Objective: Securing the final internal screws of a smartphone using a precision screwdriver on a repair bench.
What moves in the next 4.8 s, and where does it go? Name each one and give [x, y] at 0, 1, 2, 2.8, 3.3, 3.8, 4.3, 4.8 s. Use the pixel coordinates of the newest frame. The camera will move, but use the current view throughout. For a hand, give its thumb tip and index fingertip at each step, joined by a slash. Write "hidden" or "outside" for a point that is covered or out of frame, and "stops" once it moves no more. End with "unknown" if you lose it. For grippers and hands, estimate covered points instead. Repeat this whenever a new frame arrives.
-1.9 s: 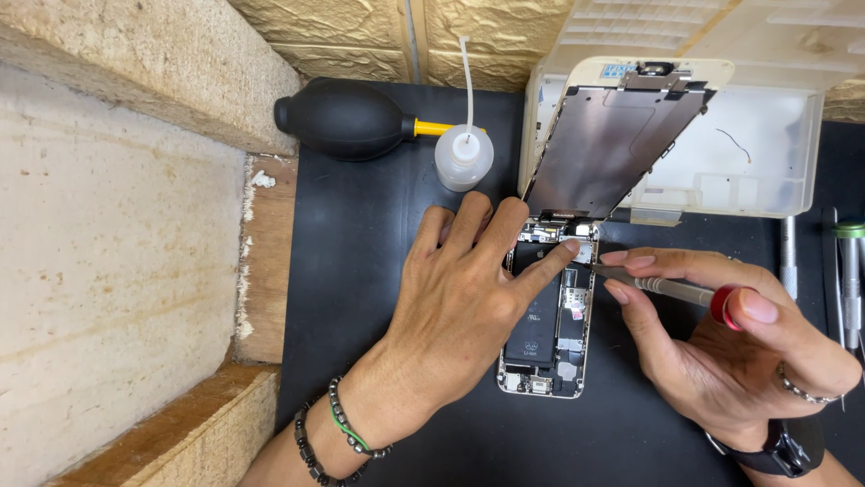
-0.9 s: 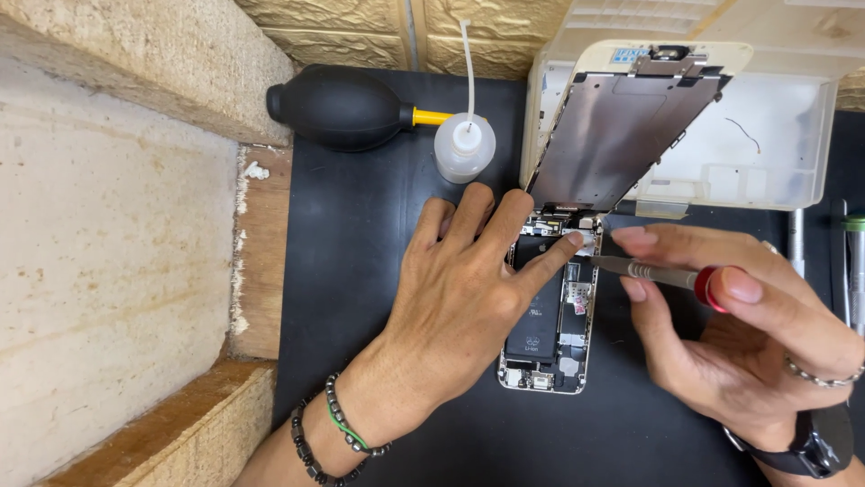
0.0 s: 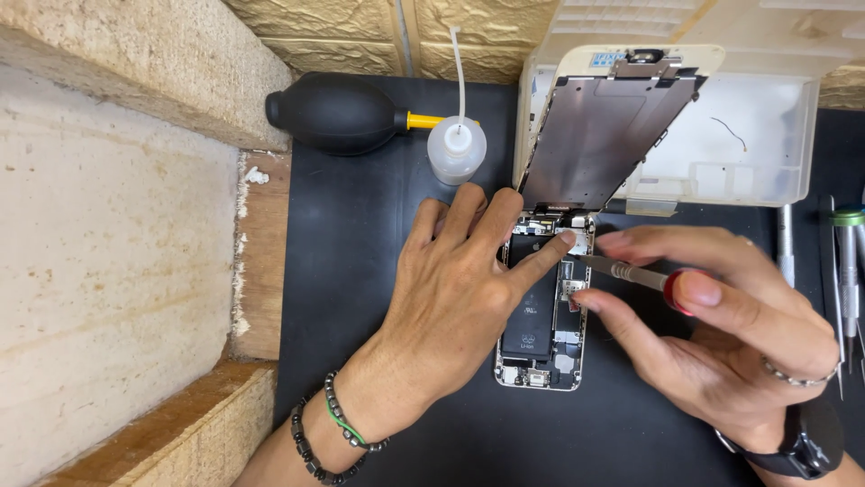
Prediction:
silver precision screwdriver with red cap: [639, 276] [665, 255] [696, 265] [677, 264] [677, 260] [676, 257] [691, 250] [726, 237]
left hand: [507, 244]/[571, 226] [500, 243]/[568, 227] [507, 239]/[569, 228] [508, 241]/[570, 227] [521, 242]/[571, 226] [517, 241]/[570, 226] [521, 241]/[568, 226] [525, 252]/[570, 229]
right hand: [586, 299]/[684, 262] [625, 261]/[748, 244] [656, 261]/[800, 265] [632, 259]/[777, 265] [621, 266]/[768, 247] [630, 258]/[767, 248] [639, 256]/[791, 227] [661, 242]/[838, 221]

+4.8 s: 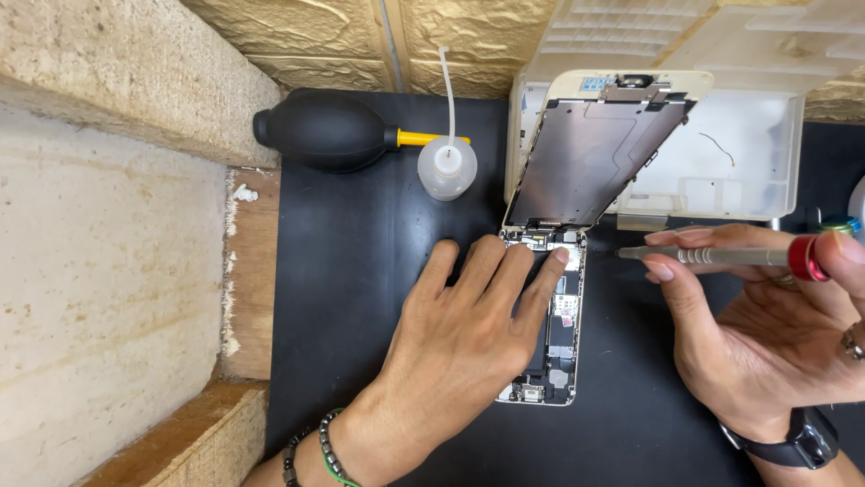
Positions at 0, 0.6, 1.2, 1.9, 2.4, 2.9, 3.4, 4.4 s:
silver precision screwdriver with red cap: [714, 256] [652, 271] [637, 272] [626, 268] [613, 259] [622, 253] [633, 256] [631, 256]
right hand: [651, 258]/[822, 245] [660, 269]/[626, 266] [605, 298]/[669, 260] [591, 275]/[688, 246] [596, 274]/[648, 241] [578, 289]/[683, 232] [598, 264]/[713, 256] [618, 258]/[690, 226]

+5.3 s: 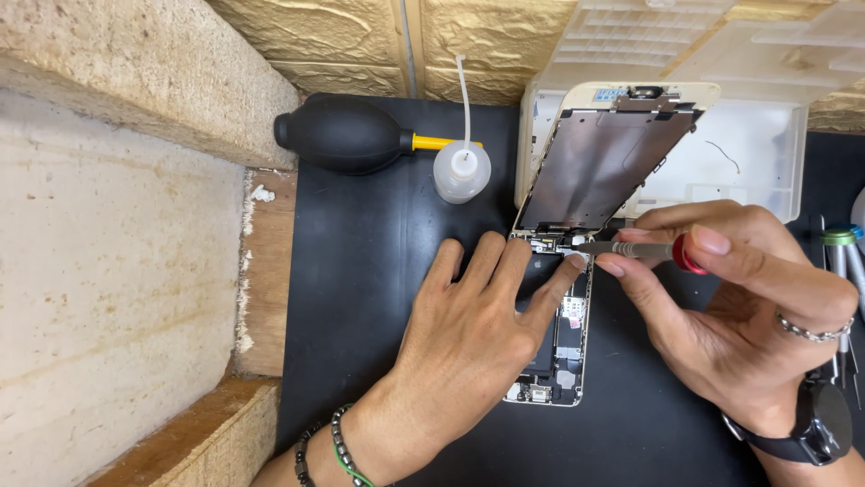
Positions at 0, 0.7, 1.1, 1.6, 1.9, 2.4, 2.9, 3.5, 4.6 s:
silver precision screwdriver with red cap: [635, 250] [680, 235] [669, 244] [659, 247] [654, 249] [675, 234] [728, 218] [722, 215] [686, 254]
left hand: [518, 281]/[576, 248] [503, 287]/[574, 251] [506, 286]/[573, 251] [510, 288]/[573, 252] [511, 288]/[575, 252] [505, 288]/[575, 252] [490, 287]/[575, 251] [489, 285]/[574, 252] [498, 284]/[577, 249]
right hand: [607, 264]/[713, 236] [640, 239]/[775, 199] [629, 247]/[763, 213] [621, 250]/[744, 215] [614, 250]/[710, 229] [656, 232]/[767, 201] [713, 221]/[828, 168] [706, 220]/[827, 166] [657, 270]/[780, 225]

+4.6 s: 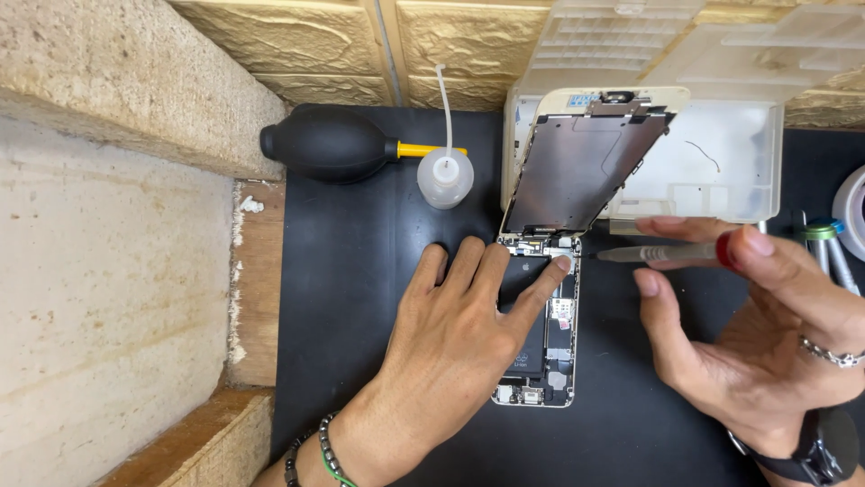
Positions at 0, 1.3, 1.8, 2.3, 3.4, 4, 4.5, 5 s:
silver precision screwdriver with red cap: [665, 253] [666, 256] [691, 235] [694, 224] [705, 206] [709, 202] [769, 187] [853, 256]
left hand: [485, 287]/[561, 251] [483, 279]/[562, 251] [482, 279]/[559, 251] [483, 280]/[559, 252] [474, 284]/[570, 249] [485, 285]/[573, 249] [477, 286]/[560, 255] [467, 288]/[565, 254]
right hand: [640, 269]/[751, 223] [645, 261]/[727, 221] [666, 233]/[783, 195] [671, 219]/[787, 182] [685, 198]/[799, 150] [694, 193]/[810, 144] [746, 176]/outside [838, 239]/[837, 272]

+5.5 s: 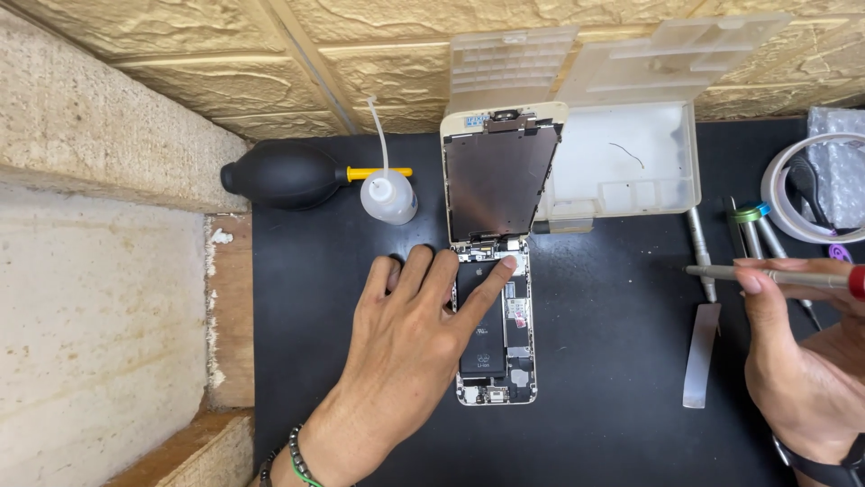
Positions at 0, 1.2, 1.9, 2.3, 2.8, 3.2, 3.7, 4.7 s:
silver precision screwdriver with red cap: [773, 277] [776, 266] [771, 261] [766, 261] [771, 261] [770, 263] [734, 269] [622, 247]
right hand: [752, 263]/[826, 270] [761, 249]/outside [754, 245]/outside [748, 243]/[864, 252] [753, 238]/[762, 272] [756, 243]/[766, 259] [722, 249]/[737, 275] [601, 234]/[705, 213]

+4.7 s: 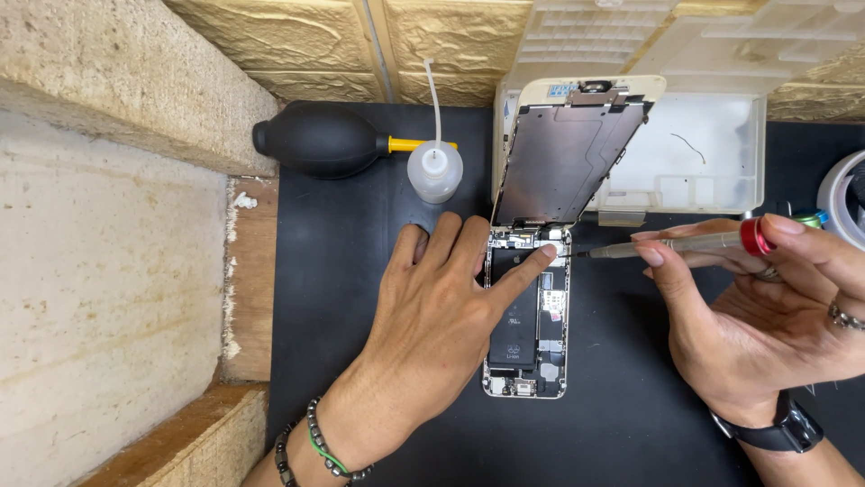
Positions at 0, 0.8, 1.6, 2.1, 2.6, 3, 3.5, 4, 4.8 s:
silver precision screwdriver with red cap: [676, 245] [660, 262] [645, 272] [623, 275] [619, 279] [619, 274] [632, 264] [712, 254] [851, 239]
left hand: [456, 285]/[548, 240] [460, 284]/[550, 239] [461, 284]/[551, 239] [470, 281]/[552, 240] [469, 284]/[549, 240] [475, 280]/[551, 240] [469, 273]/[545, 239] [463, 279]/[547, 242] [473, 272]/[532, 274]
right hand: [651, 230]/[779, 215] [633, 255]/[764, 266] [612, 288]/[713, 246] [597, 298]/[655, 252] [585, 281]/[662, 255] [596, 286]/[657, 255] [615, 280]/[691, 239] [681, 241]/[849, 272] [812, 225]/outside

